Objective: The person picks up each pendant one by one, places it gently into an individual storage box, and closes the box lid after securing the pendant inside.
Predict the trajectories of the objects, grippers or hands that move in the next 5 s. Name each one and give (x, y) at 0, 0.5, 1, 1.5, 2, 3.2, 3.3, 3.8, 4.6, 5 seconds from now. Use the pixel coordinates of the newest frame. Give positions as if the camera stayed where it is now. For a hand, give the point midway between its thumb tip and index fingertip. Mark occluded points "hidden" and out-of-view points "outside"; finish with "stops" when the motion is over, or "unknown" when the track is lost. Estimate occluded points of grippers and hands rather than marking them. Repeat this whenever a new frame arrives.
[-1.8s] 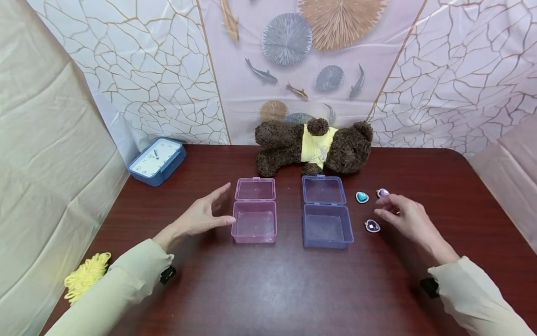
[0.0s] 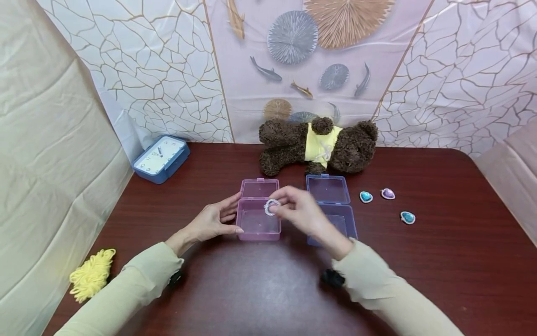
purple heart pendant: (273, 207) (247, 225) (245, 233) stops
purple heart pendant: (388, 193) (388, 193) (388, 193) (388, 193) (388, 193) (388, 194) (387, 194) (387, 192) (391, 179) (317, 176)
right hand: (278, 204) (252, 222) (254, 227) (255, 228) (252, 215) (393, 189) (392, 190) (391, 191) (394, 177) (323, 174)

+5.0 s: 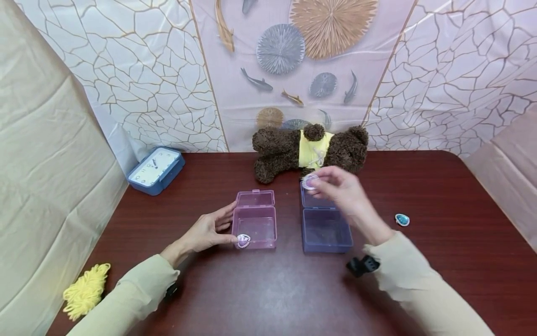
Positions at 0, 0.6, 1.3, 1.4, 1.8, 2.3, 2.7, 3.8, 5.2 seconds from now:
purple heart pendant: (310, 182) (249, 214) (242, 223) (242, 223) (243, 225) (241, 224) (240, 223) (241, 226) (244, 225)
right hand: (316, 180) (256, 211) (250, 218) (249, 218) (249, 220) (249, 220) (248, 218) (249, 221) (256, 211)

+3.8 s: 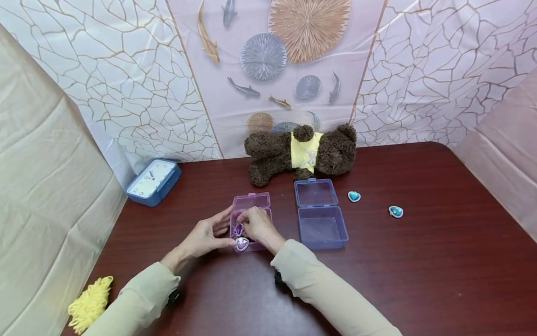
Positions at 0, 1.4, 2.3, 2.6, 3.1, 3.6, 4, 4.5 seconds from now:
turquoise heart pendant: (354, 196) (354, 196) (354, 196) (354, 196) (353, 195) (347, 189) (318, 214) (309, 232)
left hand: (242, 223) (242, 222) (305, 225) (309, 222) stops
right hand: (246, 224) (252, 213) (362, 190) (360, 194) (359, 195) (351, 189) (323, 210) (315, 228)

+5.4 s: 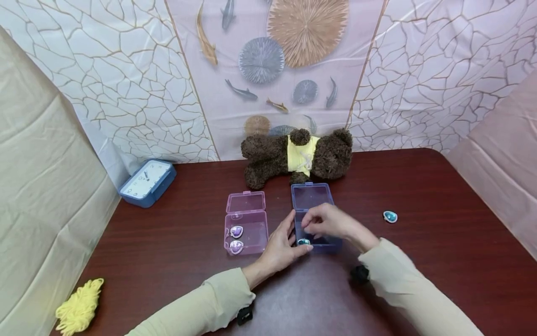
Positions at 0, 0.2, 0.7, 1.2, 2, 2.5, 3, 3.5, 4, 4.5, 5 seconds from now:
turquoise heart pendant: (390, 217) (390, 216) (390, 216) (386, 216) (310, 221) (305, 224) stops
right hand: (313, 227) (345, 205) (391, 212) (386, 213) (317, 217) (310, 222) (307, 224) (309, 225) (311, 223) (338, 195) (336, 198)

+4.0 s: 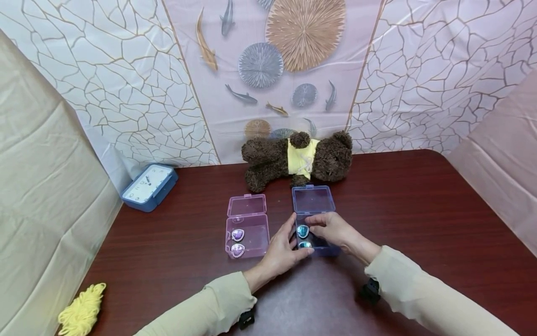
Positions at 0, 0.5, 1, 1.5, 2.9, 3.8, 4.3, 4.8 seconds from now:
left hand: (308, 229) (309, 229) (308, 228) (308, 228) (280, 213) (240, 232) (240, 232) unknown
right hand: (312, 225) (338, 198) (337, 201) (339, 211) (333, 195) (270, 203) (267, 203) unknown

